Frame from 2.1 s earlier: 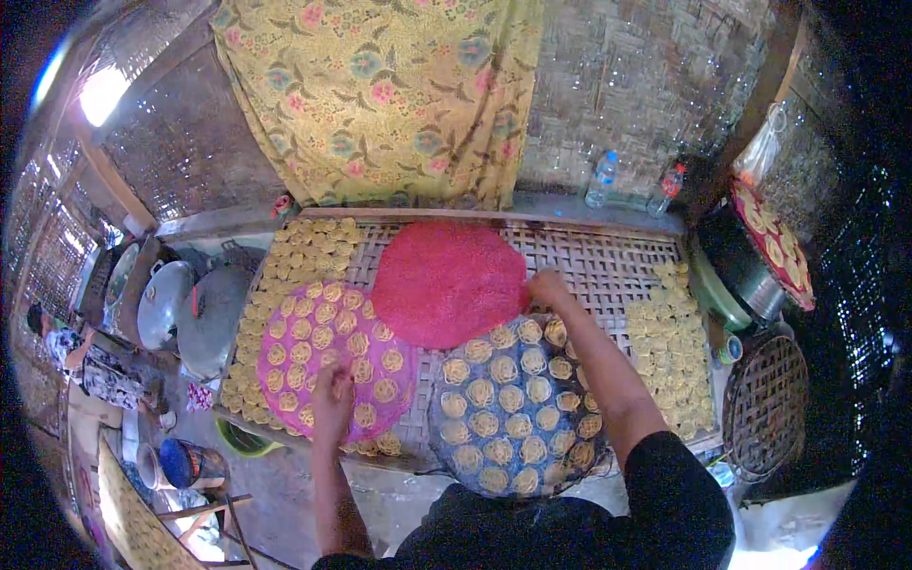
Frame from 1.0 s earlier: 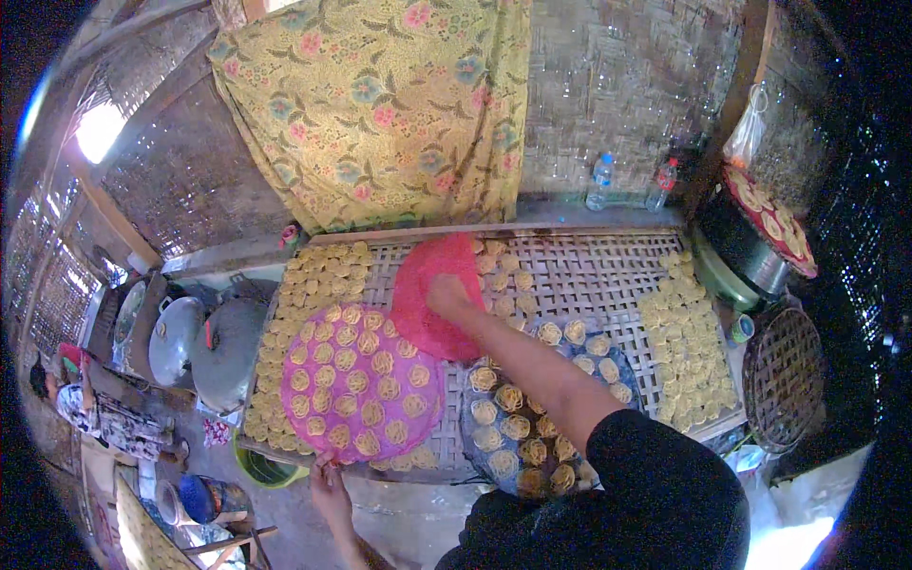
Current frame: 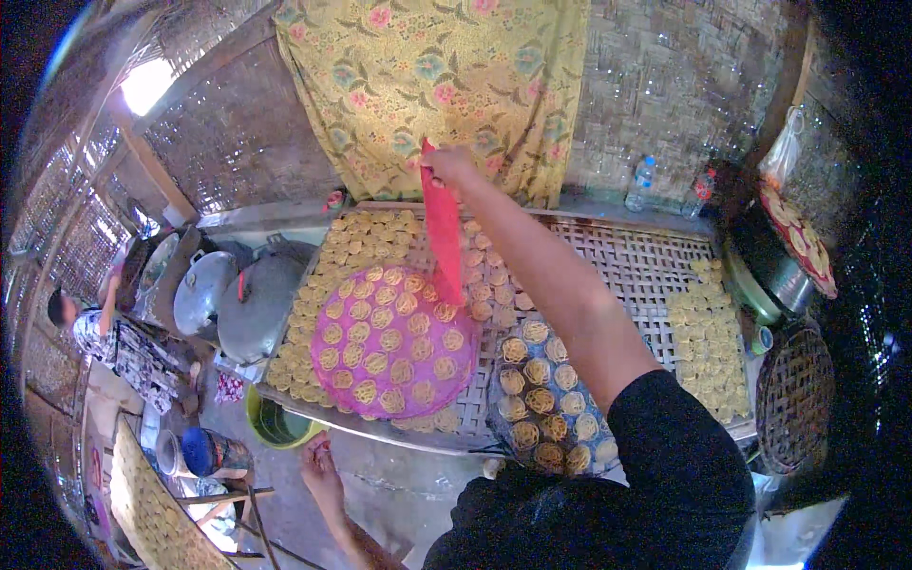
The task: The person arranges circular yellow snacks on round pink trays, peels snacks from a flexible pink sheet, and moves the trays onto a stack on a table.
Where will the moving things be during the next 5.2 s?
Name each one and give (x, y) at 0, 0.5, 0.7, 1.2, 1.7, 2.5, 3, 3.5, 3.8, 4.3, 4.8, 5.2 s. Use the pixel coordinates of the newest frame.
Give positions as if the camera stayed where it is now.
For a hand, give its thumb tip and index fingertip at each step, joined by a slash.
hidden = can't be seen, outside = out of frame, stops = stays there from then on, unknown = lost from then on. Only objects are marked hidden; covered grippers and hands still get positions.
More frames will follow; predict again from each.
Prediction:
red round sheet: (442, 228) (445, 211) (595, 243) (789, 376) stops
dark woven bamboo tray: (559, 399) (559, 399) (559, 399) (559, 399) (559, 399) (561, 392) (573, 403) (784, 246) (608, 370) (607, 387) (841, 349) (804, 392)
translucent grey printed sheet: (559, 396) (559, 396) (559, 396) (559, 396) (559, 396) (560, 389) (572, 400) (780, 240) (605, 370) (593, 400) (603, 380) (606, 380)
left hand: (322, 449)/(322, 440) (318, 429)/(317, 417) (339, 402)/(334, 388) (448, 401)/(447, 395) (510, 449)/(504, 439) (480, 445)/(472, 434) (472, 440)/(470, 432) (459, 425)/(461, 411) (465, 424)/(465, 411) (526, 444)/(524, 424) (587, 459)/(595, 440) (580, 443)/(576, 438)
right hand: (417, 160)/(422, 167) (504, 124)/(504, 127) (685, 189)/(686, 185) (834, 392)/(834, 390) (821, 378)/(829, 376) (638, 371)/(638, 369) (658, 374)/(640, 376) (814, 328)/(812, 312) (643, 435)/(620, 411) (679, 375)/(677, 350) (858, 423)/(854, 408) (817, 432)/(813, 426)

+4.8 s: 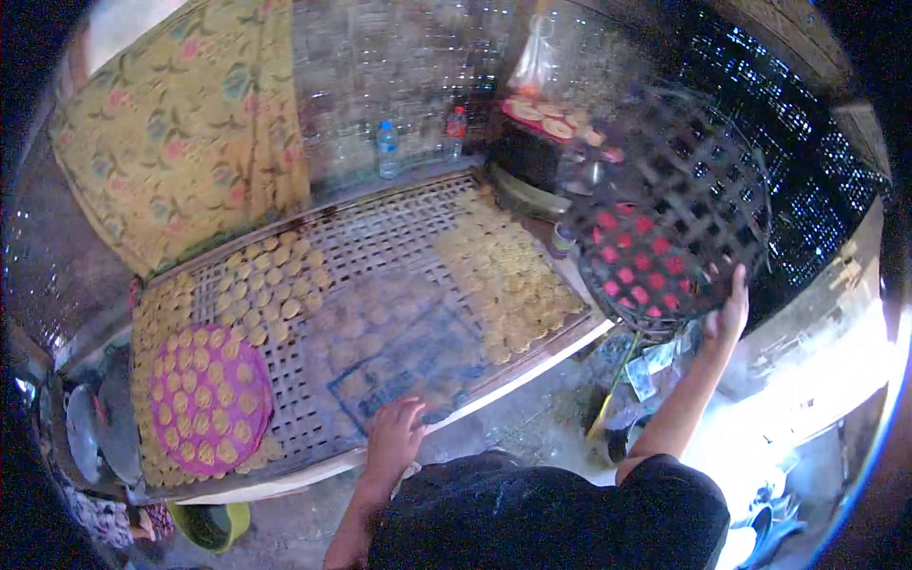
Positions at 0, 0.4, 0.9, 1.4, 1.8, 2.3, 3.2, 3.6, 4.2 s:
dark woven bamboo tray: (673, 208) (659, 268) (641, 269) stops
translucent grey printed sheet: (395, 346) (406, 343) (393, 322) (388, 339) (383, 344) (382, 344) (380, 338) (383, 333) (411, 313)
left hand: (424, 427)/(421, 406) (407, 415)/(403, 411) (377, 360)/(369, 360) (397, 390)/(389, 390) (392, 382)/(388, 375) (376, 428)/(360, 409) (400, 415)/(387, 396) (416, 401)/(406, 383) (377, 364)/(356, 340)
right hand: (741, 268)/(727, 257) (699, 294)/(692, 291) (632, 264)/(642, 256) (461, 369)/(447, 357) (420, 381)/(409, 368) (415, 371)/(410, 357) (404, 352)/(407, 348) (419, 331)/(421, 329) (450, 285)/(450, 283)

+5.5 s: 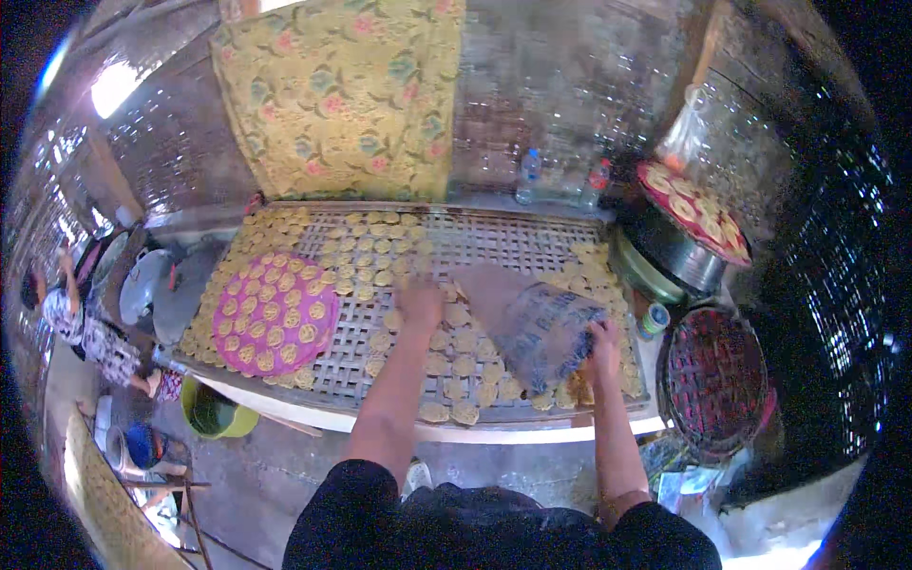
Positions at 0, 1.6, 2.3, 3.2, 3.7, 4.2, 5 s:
translucent grey printed sheet: (533, 325) (564, 322) (661, 330) (710, 377) (699, 376) stops
left hand: (440, 295)/(432, 286) (515, 354)/(510, 326) (508, 337)/(500, 310) (404, 380)/(400, 373) (217, 360)/(207, 355) (210, 345)/(205, 342) (214, 348)/(210, 343)
right hand: (591, 325)/(591, 323) (624, 317)/(626, 312) (717, 304)/(715, 305) (729, 381)/(742, 374) (412, 306)/(410, 301) (338, 278)/(341, 275) (351, 219)/(357, 215)

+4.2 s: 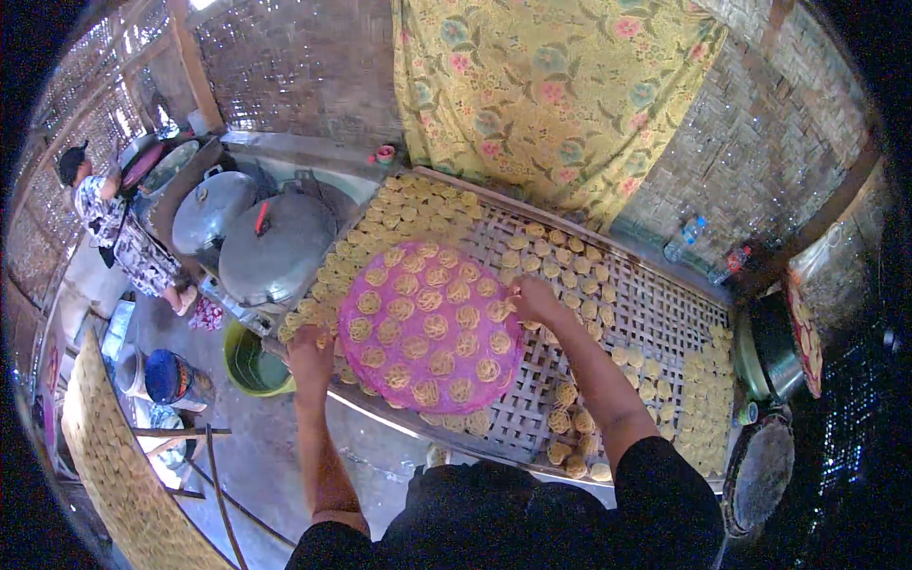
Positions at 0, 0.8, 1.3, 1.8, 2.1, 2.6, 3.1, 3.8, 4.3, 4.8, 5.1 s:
pink round sheet: (430, 328) (432, 326) (429, 330) (433, 326) (433, 326) (438, 327) (433, 324) (442, 327) (441, 313) (556, 289) (694, 277)
left hand: (330, 337)/(321, 329) (334, 340)/(327, 332) (339, 343)/(327, 334) (345, 305)/(335, 297) (352, 288)/(343, 282) (360, 278)/(352, 273) (366, 272)/(367, 269) (366, 268)/(370, 265) (368, 260)/(373, 250) (457, 206)/(468, 195) (607, 187)/(609, 179)
right hand: (513, 295)/(514, 291) (525, 223)/(532, 221) (486, 273)/(487, 272) (489, 267)/(493, 264) (504, 285)/(512, 282) (518, 311)/(527, 312) (506, 293)/(515, 292) (496, 285)/(500, 286) (505, 281)/(505, 275) (628, 282)/(620, 272) (733, 278)/(729, 270)

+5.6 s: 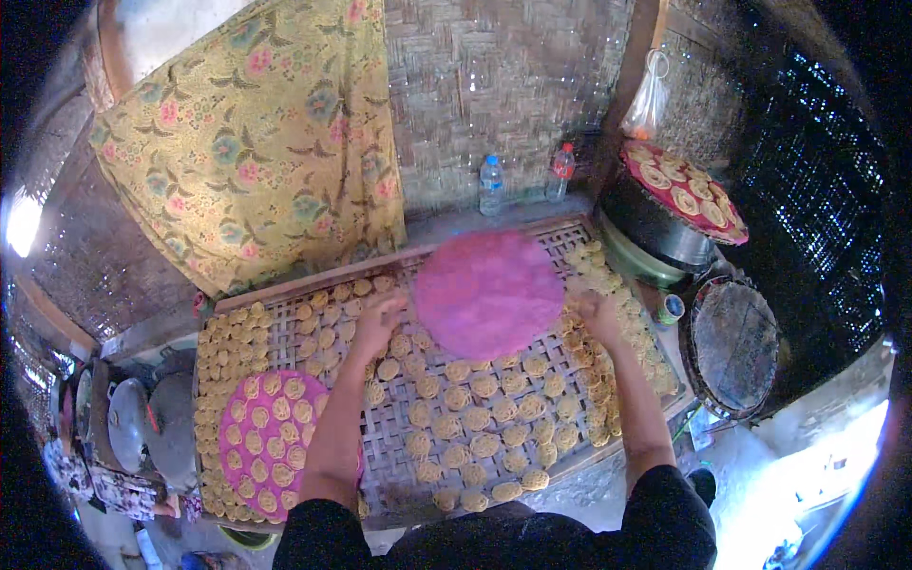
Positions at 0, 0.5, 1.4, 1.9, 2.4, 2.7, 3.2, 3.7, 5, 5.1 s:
pink round sheet: (489, 294) (481, 291) (484, 287) (489, 282) (495, 280) (495, 283) (501, 278) (497, 276) (549, 283) (553, 285)
left hand: (397, 310)/(399, 299) (300, 398)/(299, 379) (301, 417)/(300, 401) (457, 357)/(456, 343) (489, 352)/(486, 349) (469, 335)/(468, 324) (465, 323)/(463, 303) (466, 285)/(457, 257) (465, 238)/(463, 235) (482, 237)/(481, 235)
right hand: (575, 301)/(576, 293) (461, 355)/(463, 343) (479, 314)/(486, 315) (500, 305)/(500, 309) (530, 280)/(527, 281) (490, 308)/(484, 306) (522, 279)/(518, 280) (550, 273)/(546, 273) (597, 321)/(594, 318) (604, 326)/(601, 323)

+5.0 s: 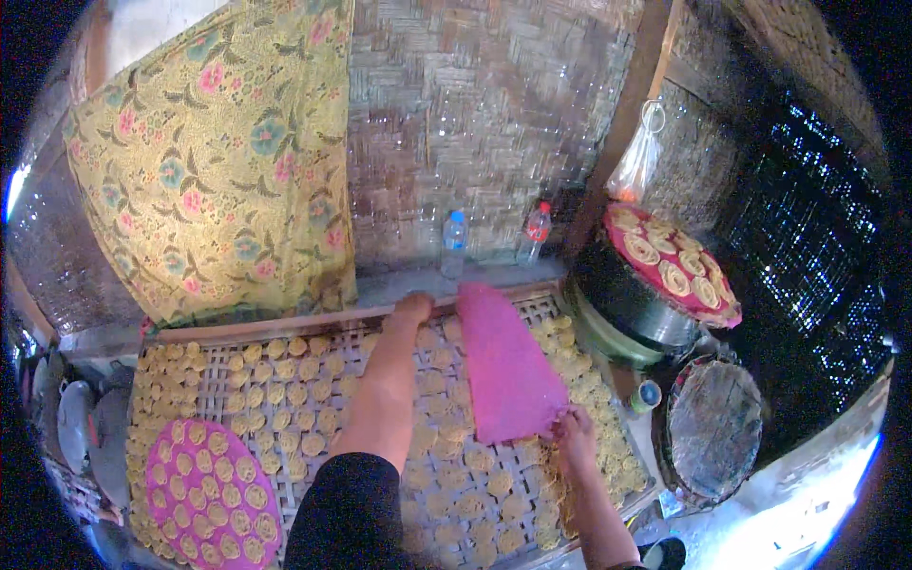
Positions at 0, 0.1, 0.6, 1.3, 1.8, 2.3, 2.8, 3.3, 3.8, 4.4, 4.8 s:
pink round sheet: (507, 368) (512, 369) (534, 367) (552, 371) (563, 373) (657, 411) (717, 422) (712, 414) stops
round yellow snack: hidden hidden hidden hidden hidden hidden hidden hidden (493, 384) (450, 415) (458, 421)
left hand: (424, 301)/(422, 297) (441, 302)/(442, 299) (462, 311)/(460, 309) (490, 353)/(494, 343) (503, 381)/(507, 358) (501, 376)/(502, 358) (500, 376)/(503, 367) (460, 405)/(455, 395) (276, 466)/(270, 457) (394, 464)/(390, 454) (423, 442)/(418, 433)
right hand: (560, 413)/(558, 409) (568, 418)/(565, 414) (599, 414)/(600, 414) (622, 423)/(618, 421) (639, 423)/(631, 416) (739, 427)/(736, 427) (784, 403)/(781, 402) (554, 403)/(553, 396) (504, 382)/(507, 379) (449, 413)/(456, 406) (467, 413)/(469, 409)

